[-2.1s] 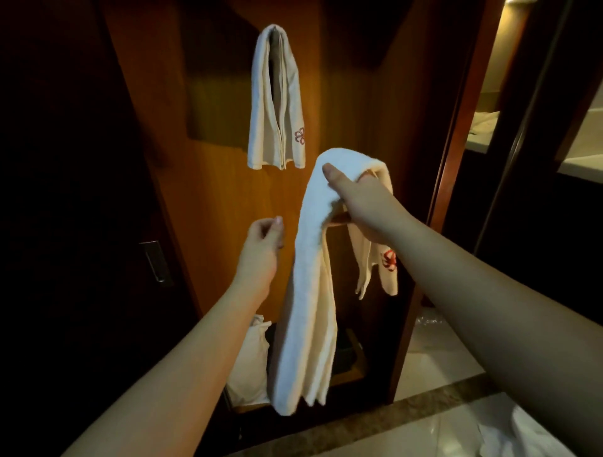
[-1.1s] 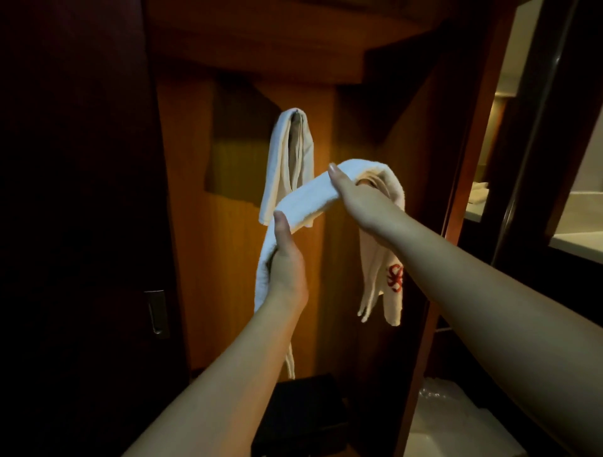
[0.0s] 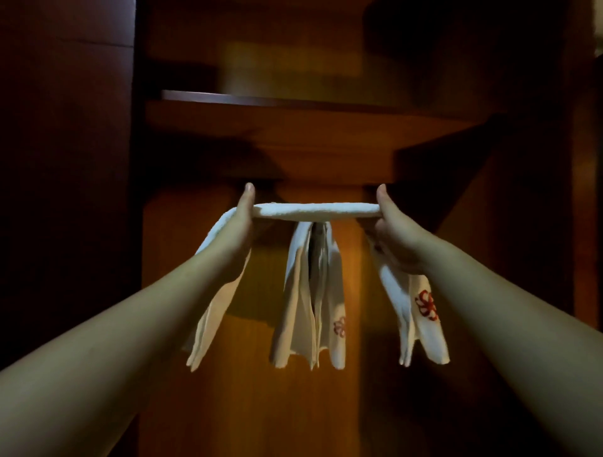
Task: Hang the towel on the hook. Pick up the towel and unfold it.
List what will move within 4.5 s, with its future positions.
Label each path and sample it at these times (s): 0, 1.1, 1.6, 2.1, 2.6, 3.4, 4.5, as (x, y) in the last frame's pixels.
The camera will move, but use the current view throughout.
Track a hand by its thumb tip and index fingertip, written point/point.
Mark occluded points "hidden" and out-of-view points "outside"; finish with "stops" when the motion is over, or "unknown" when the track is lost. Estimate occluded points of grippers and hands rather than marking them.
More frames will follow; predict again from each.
white towel with red flower: (316, 210) (298, 211) (299, 215) (281, 258) (261, 281) hidden hidden
left hand: (256, 188)/(277, 209) (261, 198)/(272, 214) (275, 224)/(291, 237) (265, 287)/(282, 308) (274, 381)/(274, 377) outside unknown
right hand: (374, 185)/(354, 219) (330, 197)/(323, 210) (328, 221)/(321, 228) (342, 266)/(331, 279) (351, 382)/(353, 384) outside unknown

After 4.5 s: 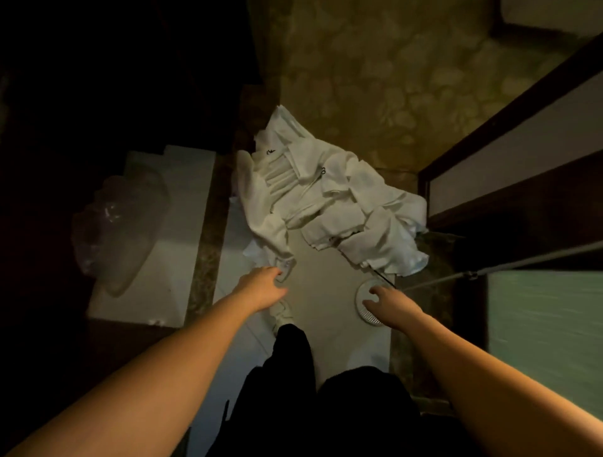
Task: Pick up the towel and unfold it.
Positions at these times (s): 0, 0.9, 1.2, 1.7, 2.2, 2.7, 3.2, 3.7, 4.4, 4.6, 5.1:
white towel with red flower and tag: (333, 224) (333, 224) (335, 217) (332, 222) (317, 195) (289, 196) (336, 385) hidden hidden hidden hidden
left hand: (289, 288)/(281, 270) (334, 234)/(327, 219) (323, 219)/(323, 219) (327, 212)/(329, 214) (316, 175)/(328, 182) (265, 146)/(270, 144) (215, 200)/(231, 210) unknown
right hand: (363, 301)/(371, 294) (344, 234)/(342, 215) (345, 220)/(344, 215) (349, 206)/(349, 207) (323, 192)/(330, 188) (317, 163)/(309, 171) unknown

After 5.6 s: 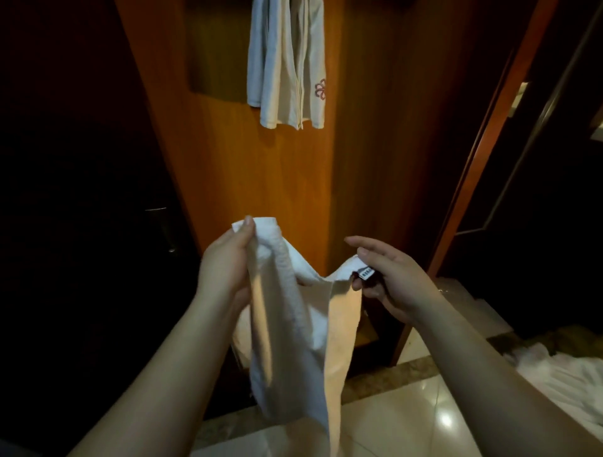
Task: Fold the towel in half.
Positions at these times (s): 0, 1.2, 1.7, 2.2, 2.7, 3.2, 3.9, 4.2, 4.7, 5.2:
white towel with red flower and tag: (297, 325) (322, 330) (289, 344) (281, 313) (313, 294) (329, 309) (340, 299) (346, 300) (333, 316) (308, 331)
left hand: (253, 219)/(267, 225) (329, 270)/(337, 240) (279, 243)/(298, 248) (225, 228)/(245, 231) (233, 202)/(257, 201) (264, 187)/(286, 188) (279, 194)/(298, 197) (271, 200)/(294, 202) (264, 211)/(288, 217) (251, 252)/(267, 252)
right hand: (356, 250)/(344, 239) (323, 238)/(320, 245) (324, 303)/(316, 292) (361, 256)/(363, 250) (393, 213)/(397, 196) (417, 214)/(402, 208) (447, 210)/(429, 247) (468, 207)/(424, 235) (399, 241)/(368, 235) (361, 245)/(344, 258)

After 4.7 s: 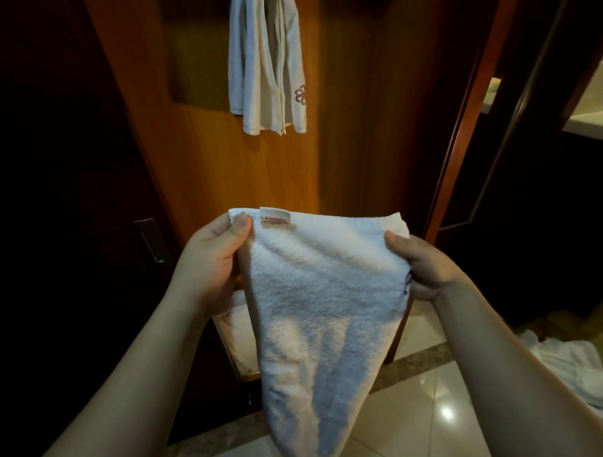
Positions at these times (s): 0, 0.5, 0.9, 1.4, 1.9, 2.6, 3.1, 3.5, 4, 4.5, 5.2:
white towel with red flower and tag: (320, 311) (300, 329) (294, 317) (292, 332) (306, 310) (313, 283) (279, 249) (280, 240) (286, 219) (292, 235) (307, 267)
left hand: (248, 214)/(272, 218) (239, 255)/(256, 255) (260, 269)/(277, 264) (282, 277)/(306, 253) (252, 240)/(250, 224) (299, 176)/(305, 176) (254, 128)/(252, 139) (251, 93)/(253, 102) (255, 64)/(261, 69) (273, 78)/(271, 86) (265, 156)/(251, 164)
right hand: (378, 235)/(351, 232) (346, 242)/(332, 256) (315, 262)/(296, 258) (301, 262)/(299, 231) (318, 220)/(301, 243) (351, 214)/(315, 222) (286, 265)/(279, 252) (305, 245)/(314, 223) (303, 233)/(311, 213) (315, 282)/(286, 274) (339, 281)/(304, 277)

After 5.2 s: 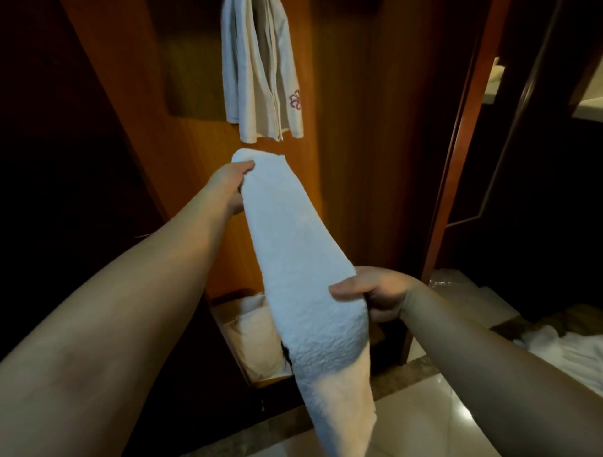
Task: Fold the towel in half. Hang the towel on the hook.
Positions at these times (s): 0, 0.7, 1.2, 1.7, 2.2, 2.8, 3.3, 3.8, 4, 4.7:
white towel with red flower and tag: (306, 278) (311, 239) (295, 164) (255, 84) (239, 49) outside outside outside outside outside
left hand: (260, 166)/(248, 174) (292, 258)/(307, 250) (223, 179)/(260, 178) (249, 118)/(290, 131) (189, 80)/(222, 82) outside outside outside outside outside
right hand: (335, 296)/(302, 290) (327, 147)/(308, 165) (288, 67)/(291, 110) outside/(241, 42) (279, 19)/(291, 70) outside outside outside outside outside

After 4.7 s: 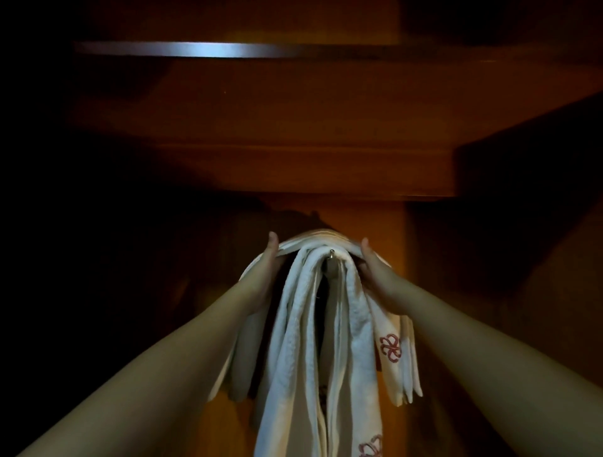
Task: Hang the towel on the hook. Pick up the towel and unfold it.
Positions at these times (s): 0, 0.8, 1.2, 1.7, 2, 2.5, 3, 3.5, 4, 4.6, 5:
white towel with red flower and tag: (318, 238) (316, 237) (252, 331) (252, 331) hidden hidden hidden hidden hidden hidden hidden
left hand: (276, 232)/(307, 250) (256, 312)/(289, 325) (248, 411)/(265, 417) unknown
right hand: (362, 235)/(336, 251) (373, 306)/(353, 307) (421, 381)/(397, 395) unknown

